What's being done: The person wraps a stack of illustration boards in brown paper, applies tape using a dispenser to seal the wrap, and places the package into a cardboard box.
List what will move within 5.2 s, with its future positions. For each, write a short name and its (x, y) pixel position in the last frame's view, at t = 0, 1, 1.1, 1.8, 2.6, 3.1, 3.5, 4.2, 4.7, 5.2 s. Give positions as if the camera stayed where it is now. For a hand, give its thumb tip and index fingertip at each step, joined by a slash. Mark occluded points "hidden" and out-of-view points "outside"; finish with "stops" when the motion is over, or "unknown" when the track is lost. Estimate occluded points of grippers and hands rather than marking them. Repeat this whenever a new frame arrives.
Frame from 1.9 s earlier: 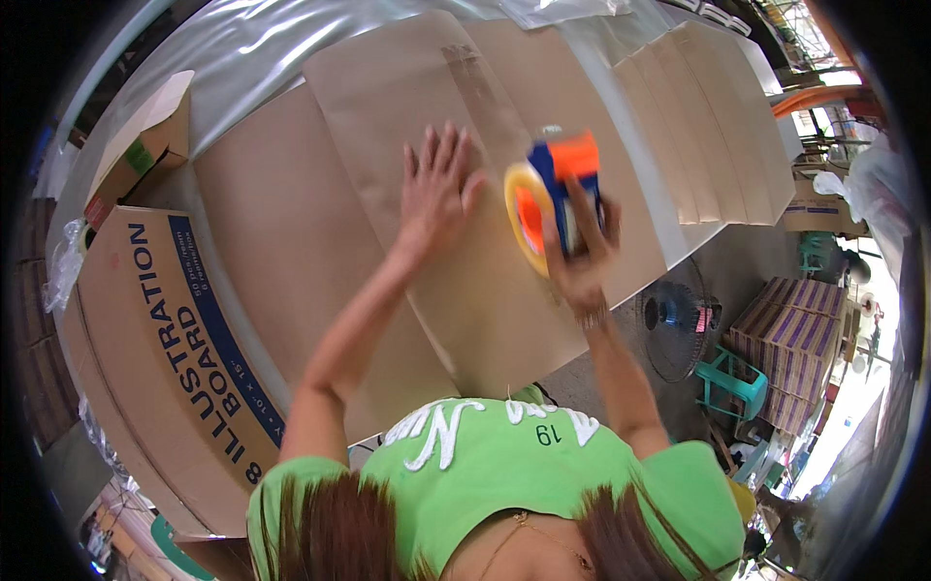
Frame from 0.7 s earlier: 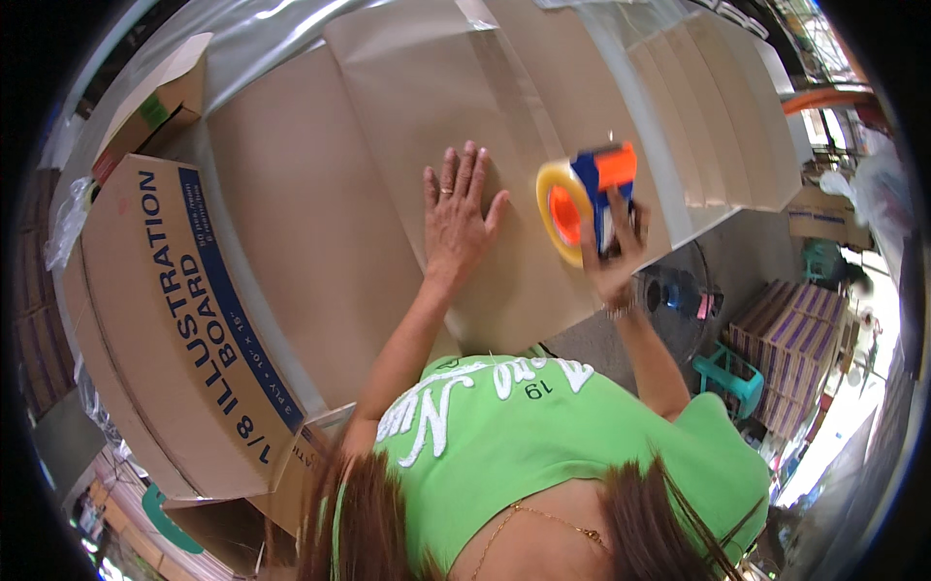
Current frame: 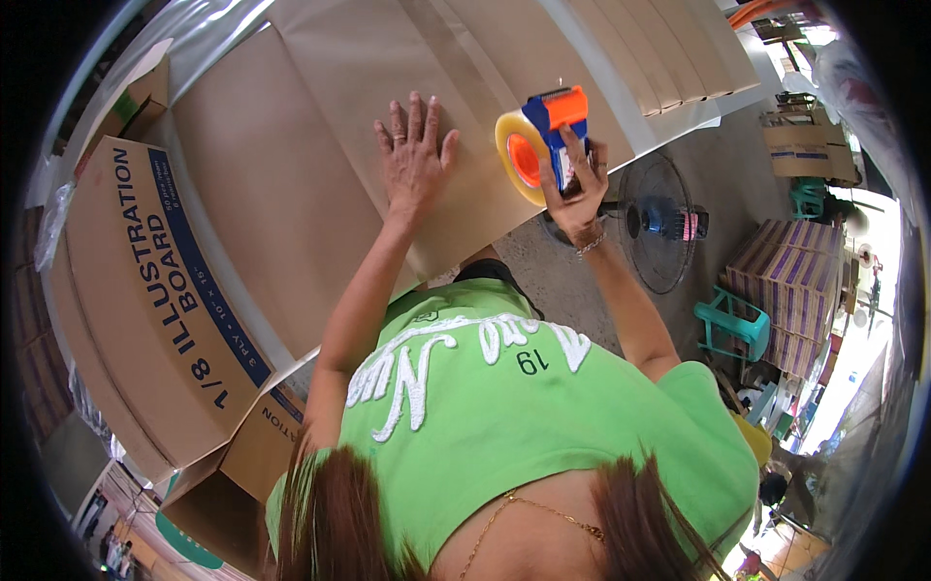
blue and orange tape dispenser: (541, 145) (577, 71) (577, 72) (589, 70) stops
brown paper-wrapped stack of boards: (415, 87) (415, 87) (415, 87) (415, 87) (400, 106) (408, 109) (405, 91) (403, 91) (400, 90) (397, 86)
left hand: (455, 134)/(433, 98) (537, 242)/(525, 221) (534, 240)/(523, 220) (372, 251)/(380, 181) (397, 216)/(374, 162) (415, 257)/(383, 230) (417, 252)/(414, 223) (416, 253)/(414, 227) (420, 250)/(419, 222) (452, 239)/(443, 208)
right hand: (543, 160)/(561, 125) (604, 63)/(600, 55) (603, 63)/(601, 57) (525, 152)/(499, 102) (509, 137)/(494, 95) (522, 157)/(522, 124) (543, 179)/(520, 171) (537, 184)/(518, 175) (539, 177)/(525, 172) (532, 187)/(516, 183)

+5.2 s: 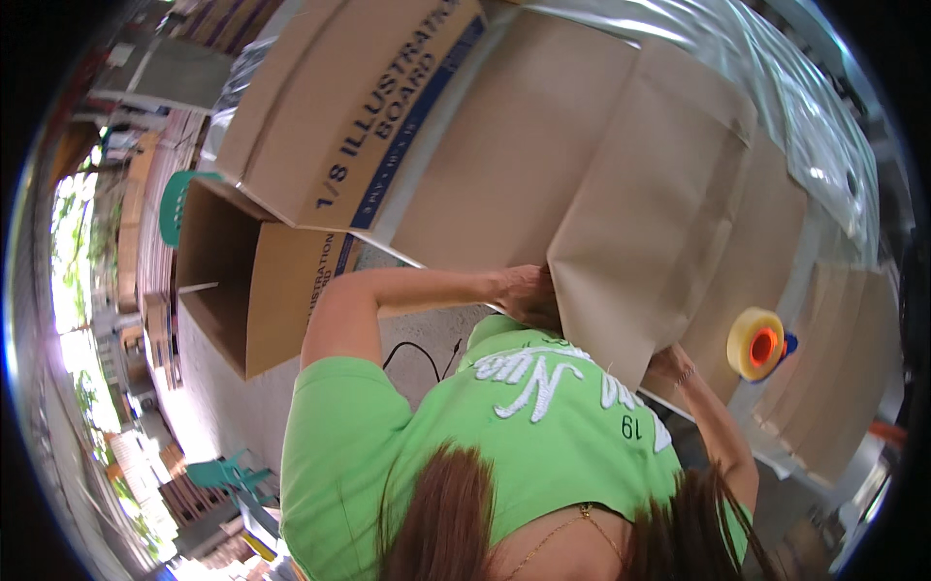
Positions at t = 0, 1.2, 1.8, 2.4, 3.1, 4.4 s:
brown paper-wrapped stack of boards: (655, 196) (646, 205) (651, 205) (644, 193) (660, 212) (650, 231)
left hand: (559, 324)/(580, 301) (529, 308)/(549, 293) (526, 293)/(537, 291) (491, 292)/(509, 280) (535, 330)/(550, 307) (551, 356)/(550, 311)

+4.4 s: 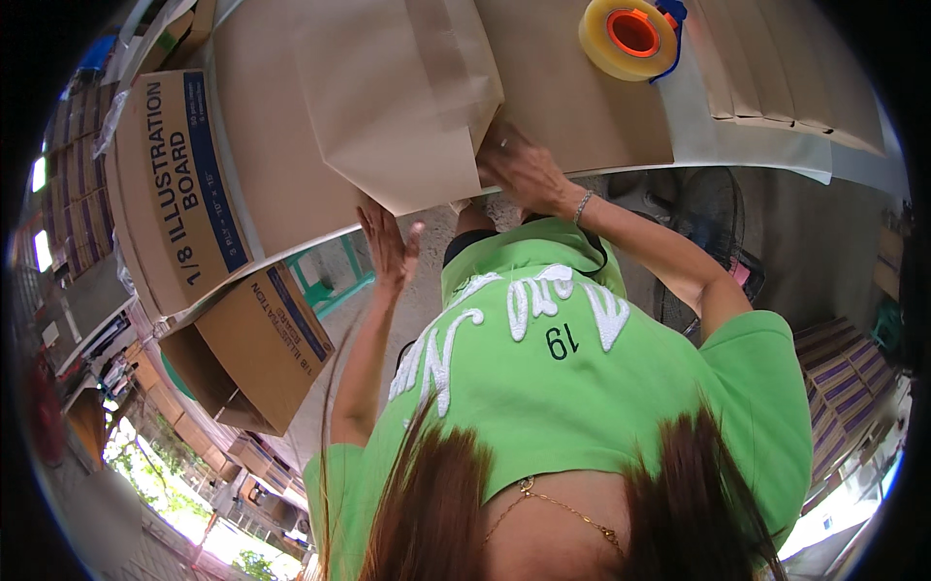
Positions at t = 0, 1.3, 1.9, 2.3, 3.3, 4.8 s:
brown paper-wrapped stack of boards: (396, 51) (390, 58) (386, 58) (396, 26) (374, 30) (374, 56)
left hand: (434, 223)/(402, 188) (346, 133)/(361, 143) (347, 133)/(372, 136) (371, 106)/(392, 124) (425, 126)/(435, 132) (379, 182)/(407, 196)
right hand: (485, 189)/(471, 164) (508, 68)/(510, 108) (513, 72)/(504, 96) (534, 66)/(545, 90) (528, 101)/(517, 74) (489, 156)/(499, 177)

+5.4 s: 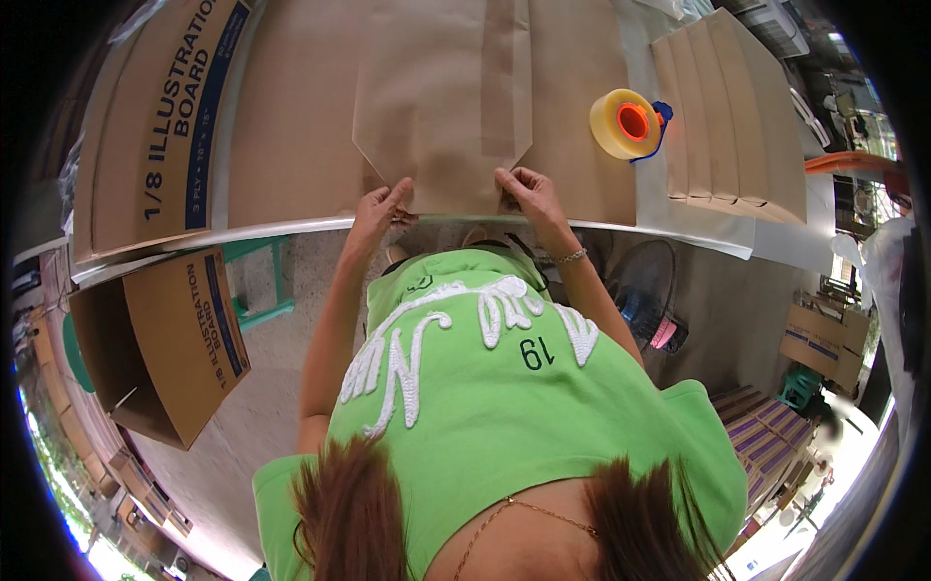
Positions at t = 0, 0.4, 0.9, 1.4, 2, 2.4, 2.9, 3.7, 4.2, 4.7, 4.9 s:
left hand: (407, 179)/(408, 198) (380, 73)/(369, 66) (455, 129)/(460, 89) (451, 81)/(449, 47) (461, 52)/(452, 23) outside outside (457, 68)/(457, 33) (446, 157)/(457, 100) stops
right hand: (501, 169)/(502, 189) (520, 72)/(527, 67) (461, 109)/(464, 72) (462, 33)/(471, 7) outside outside outside (462, 32)/(462, 7) (461, 140)/(463, 88) (471, 154)/(462, 95) (484, 152)/(465, 95)

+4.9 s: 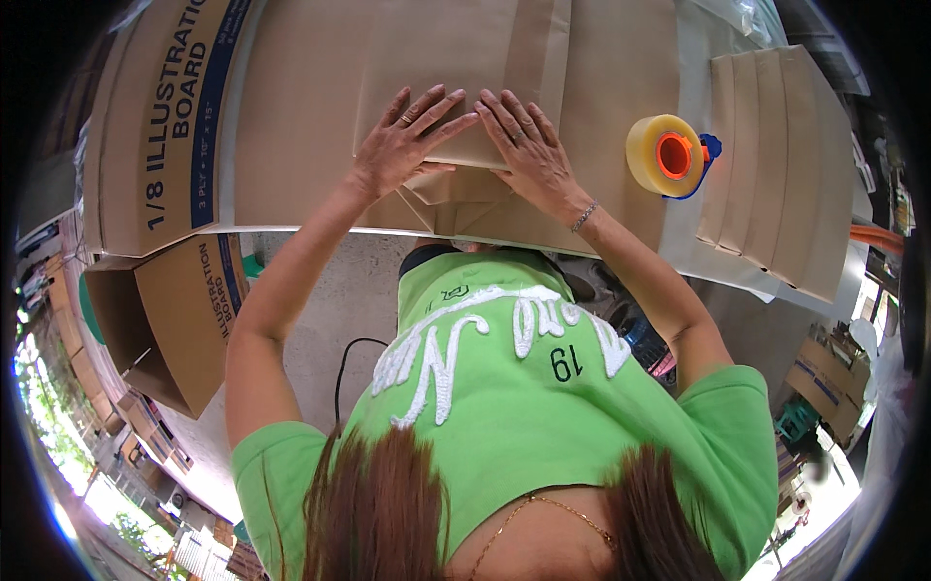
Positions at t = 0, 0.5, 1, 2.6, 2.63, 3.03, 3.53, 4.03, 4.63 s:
brown paper-wrapped stack of boards: (465, 58) (462, 59) (464, 66) (456, 56) (461, 56) (460, 52) (453, 53) (444, 56) (455, 54)
left hand: (451, 172)/(475, 114) (448, 167)/(467, 113) (406, 162)/(364, 102) (428, 174)/(428, 167) (428, 174)/(427, 167) (426, 177)/(427, 169) (432, 177)/(425, 166) (437, 164)/(433, 156) (411, 175)/(428, 140)
right hand: (501, 165)/(483, 105) (455, 161)/(463, 88) (461, 164)/(454, 96) (463, 161)/(464, 100) (467, 164)/(468, 102) (516, 177)/(520, 119) (552, 192)/(526, 134) (491, 183)/(483, 147) (465, 149)/(477, 142)

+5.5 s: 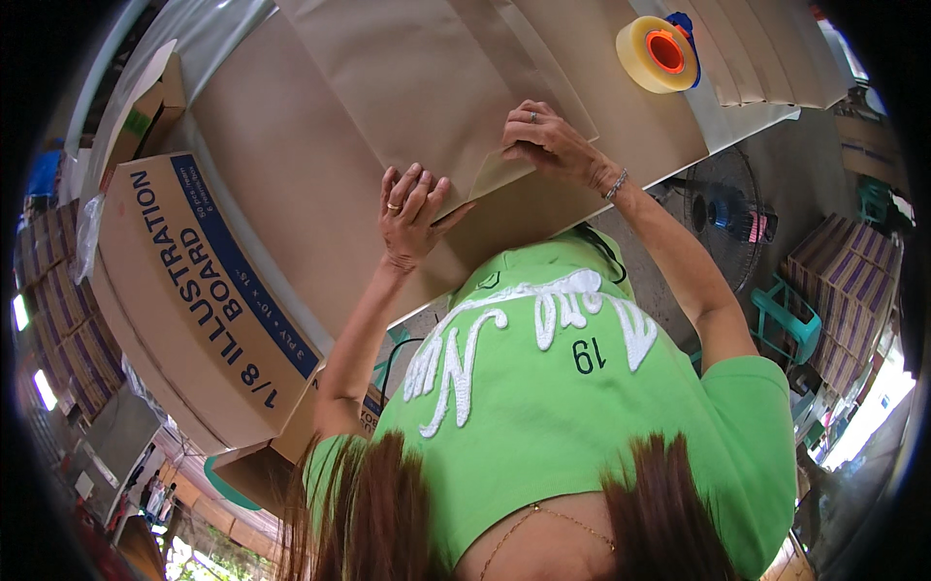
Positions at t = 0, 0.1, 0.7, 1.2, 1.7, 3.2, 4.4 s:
left hand: (461, 204)/(445, 182) (473, 198)/(450, 181) (494, 159)/(484, 156) (491, 160)/(481, 157) (490, 160)/(478, 159) (489, 153)/(479, 145) (481, 136)/(369, 115)
right hand: (510, 153)/(512, 143) (509, 154)/(512, 142) (520, 147)/(517, 124) (578, 139)/(549, 105) (578, 145)/(554, 113) (510, 138)/(523, 118) (680, 41)/(701, 33)

